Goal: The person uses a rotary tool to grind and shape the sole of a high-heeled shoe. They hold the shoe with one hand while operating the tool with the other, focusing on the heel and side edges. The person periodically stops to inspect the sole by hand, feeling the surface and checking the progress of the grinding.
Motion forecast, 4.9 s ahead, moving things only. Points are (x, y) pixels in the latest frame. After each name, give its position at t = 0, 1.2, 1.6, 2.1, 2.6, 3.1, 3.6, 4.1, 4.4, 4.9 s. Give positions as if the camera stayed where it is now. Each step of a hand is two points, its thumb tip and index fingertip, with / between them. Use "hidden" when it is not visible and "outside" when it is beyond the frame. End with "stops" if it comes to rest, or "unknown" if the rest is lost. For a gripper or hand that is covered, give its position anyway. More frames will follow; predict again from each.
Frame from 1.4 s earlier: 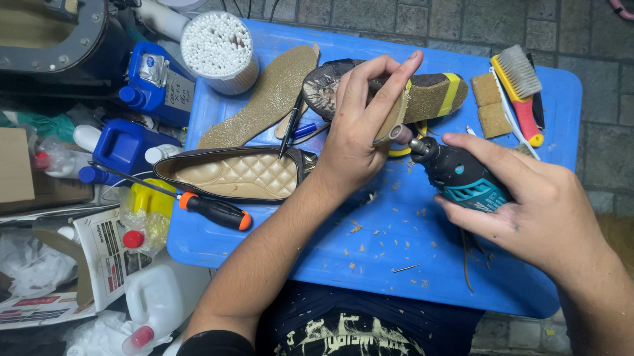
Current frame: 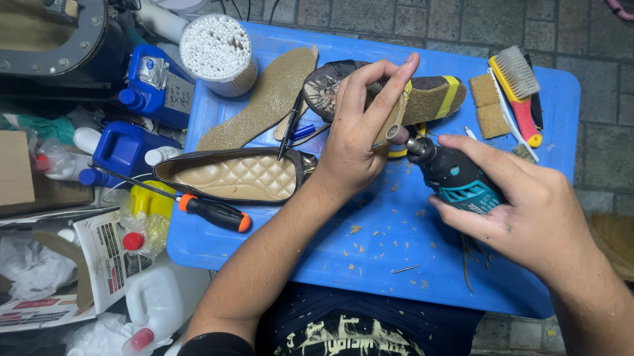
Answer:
brown shoe with yellow-taped sole: (388, 96) (394, 100) (388, 190) (379, 211) stops
teal and black rotary tool: (460, 180) (548, 172) (553, 168) (490, 180) (472, 179) (469, 180) (467, 180) (466, 180) (465, 184) (464, 185)
left hand: (413, 127)/(407, 68) (428, 96)/(413, 42) (408, 49)/(437, 115) (391, 114)/(412, 136) (389, 119)/(417, 137) (389, 119)/(416, 140) (388, 120)/(416, 140) (388, 120)/(415, 139) (387, 120)/(411, 144) (385, 120)/(409, 146)
right hand: (439, 206)/(449, 140) (498, 193)/(543, 122) (506, 192)/(548, 124) (471, 211)/(476, 144) (449, 207)/(453, 144) (447, 208)/(455, 145) (445, 209)/(453, 146) (447, 208)/(456, 145) (445, 211)/(451, 151) (443, 211)/(448, 151)

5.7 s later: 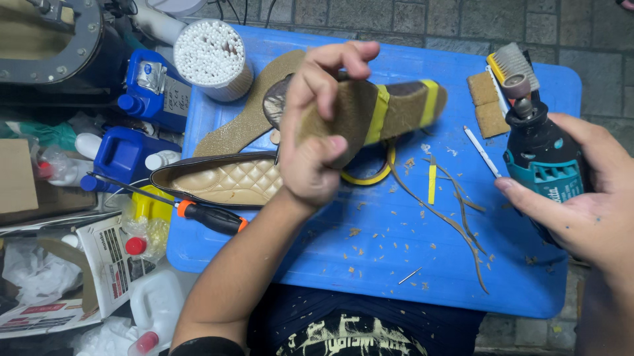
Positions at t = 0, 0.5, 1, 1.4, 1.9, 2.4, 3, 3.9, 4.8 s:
brown shoe with yellow-taped sole: (362, 111) (358, 126) (362, 134) (364, 134) (364, 134) (363, 134) (364, 134) (371, 130) (355, 98)
teal and black rotary tool: (543, 163) (511, 179) (457, 193) (441, 187) (437, 187) (432, 200) (427, 217) (469, 140) (461, 137)
left hand: (343, 143)/(332, 119) (358, 193)/(336, 145) (359, 203)/(362, 162) (357, 203)/(360, 163) (356, 206)/(360, 164) (356, 205)/(359, 164) (358, 206)/(359, 165) (460, 228)/(443, 161) (331, 100)/(356, 83)
right hand: (501, 185)/(538, 129) (482, 201)/(507, 140) (438, 221)/(442, 165) (427, 212)/(426, 158) (422, 213)/(420, 159) (420, 224)/(415, 171) (414, 241)/(406, 187) (467, 114)/(454, 100) (443, 151)/(468, 103)

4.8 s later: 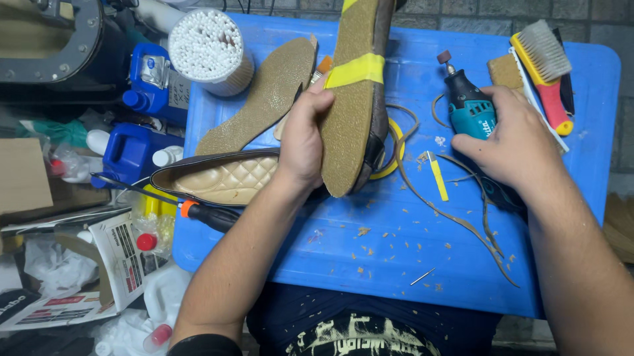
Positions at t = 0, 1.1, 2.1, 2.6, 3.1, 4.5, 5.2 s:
brown shoe with yellow-taped sole: (357, 84) (385, 93) (431, 85) (439, 98) (441, 101) (431, 99) (429, 96)
teal and black rotary tool: (475, 124) (507, 132) stops
left hand: (330, 87)/(358, 67) (392, 137)/(379, 89) (433, 194)/(412, 101) (441, 210)/(437, 129) (440, 223)/(439, 136) (438, 223)/(424, 130) (432, 212)/(413, 125)
right hand: (456, 139)/(485, 86) (424, 180)/(432, 123) (450, 134)/(456, 104) (469, 142)/(465, 100) (480, 152)/(460, 110) (471, 169)/(470, 97) (475, 193)/(479, 105)

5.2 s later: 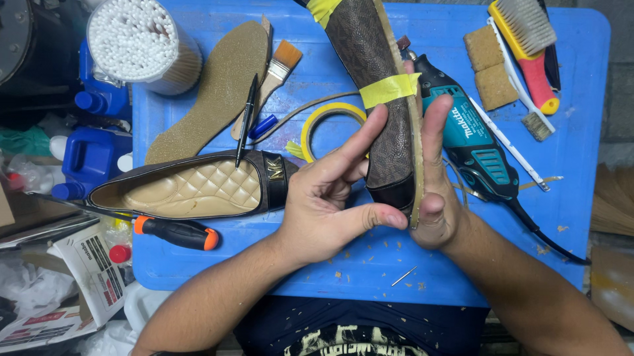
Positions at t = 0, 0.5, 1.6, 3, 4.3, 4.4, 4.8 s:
brown shoe with yellow-taped sole: (386, 91) (385, 94) (370, 95) (356, 57) (369, 67) stops
left hand: (398, 227)/(375, 124) (398, 221)/(391, 136) (365, 181)/(359, 96) (380, 194)/(353, 110) (378, 214)/(337, 103) (378, 216)/(337, 103) (368, 223)/(347, 107)
right hand: (441, 208)/(450, 97) (450, 182)/(437, 79) (411, 189)/(416, 95) (387, 216)/(411, 116) (400, 202)/(412, 126) (408, 204)/(416, 126) (397, 220)/(405, 134)

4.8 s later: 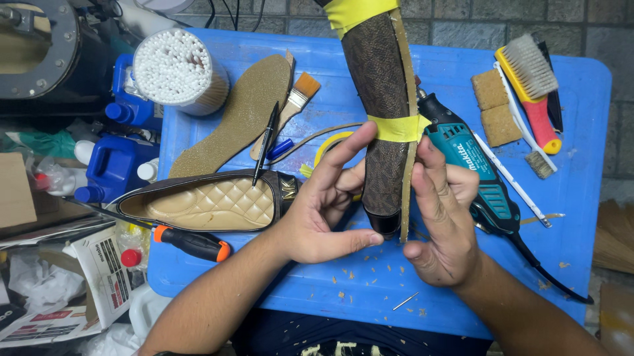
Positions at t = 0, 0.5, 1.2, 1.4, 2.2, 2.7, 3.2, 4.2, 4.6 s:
brown shoe with yellow-taped sole: (386, 104) (390, 104) (386, 99) (382, 97) (447, 156) (465, 149) (472, 155) (406, 131) (399, 124)
teal and black rotary tool: (473, 164) (473, 164) (473, 164) (473, 164) (473, 164) (473, 164) (473, 164) (485, 161) (534, 145)
left hand: (377, 245)/(363, 134) (375, 240)/(374, 144) (378, 230)/(365, 151) (379, 228)/(365, 152) (372, 221)/(414, 158) (382, 210)/(401, 144) (384, 202)/(390, 144) (375, 184)/(372, 143) (400, 212)/(397, 191)
right hand: (405, 245)/(418, 165) (395, 220)/(404, 166) (398, 212)/(404, 177) (395, 218)/(406, 178) (406, 200)/(432, 160) (423, 172)/(417, 163) (437, 192)/(463, 181) (468, 172)/(489, 122) (530, 143)/(512, 119)

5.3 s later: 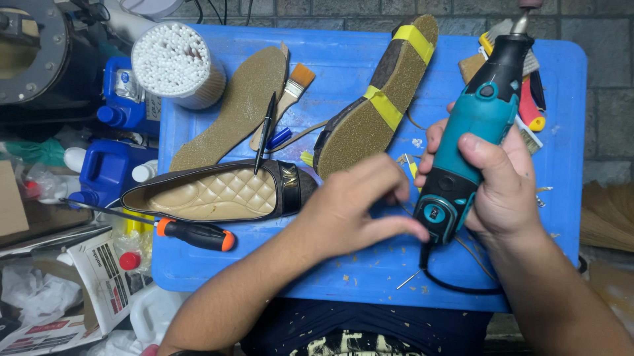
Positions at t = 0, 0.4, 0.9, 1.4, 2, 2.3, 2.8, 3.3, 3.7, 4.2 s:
brown shoe with yellow-taped sole: (378, 104) (385, 106) (405, 135) (407, 139) (407, 139) (408, 139) (408, 140) (404, 140) stops
teal and black rotary tool: (474, 138) (533, 154) (498, 183) (493, 183) (486, 185) (486, 185) (485, 191) (485, 192) (492, 186) (482, 186)
left hand: (418, 230)/(397, 191) (354, 149)/(363, 106) (390, 203)/(392, 154) (390, 209)/(374, 166) (390, 210)/(372, 167) (390, 211)/(373, 167) (390, 209)/(372, 167) (389, 204)/(385, 153) (392, 204)/(394, 133) (392, 206)/(406, 124)
right hand: (468, 140)/(457, 109) (505, 182)/(516, 127) (477, 212)/(480, 164) (472, 213)/(474, 166) (460, 214)/(465, 165) (463, 216)/(465, 164) (465, 221)/(466, 170) (461, 222)/(465, 172) (470, 215)/(474, 167) (461, 215)/(466, 165)

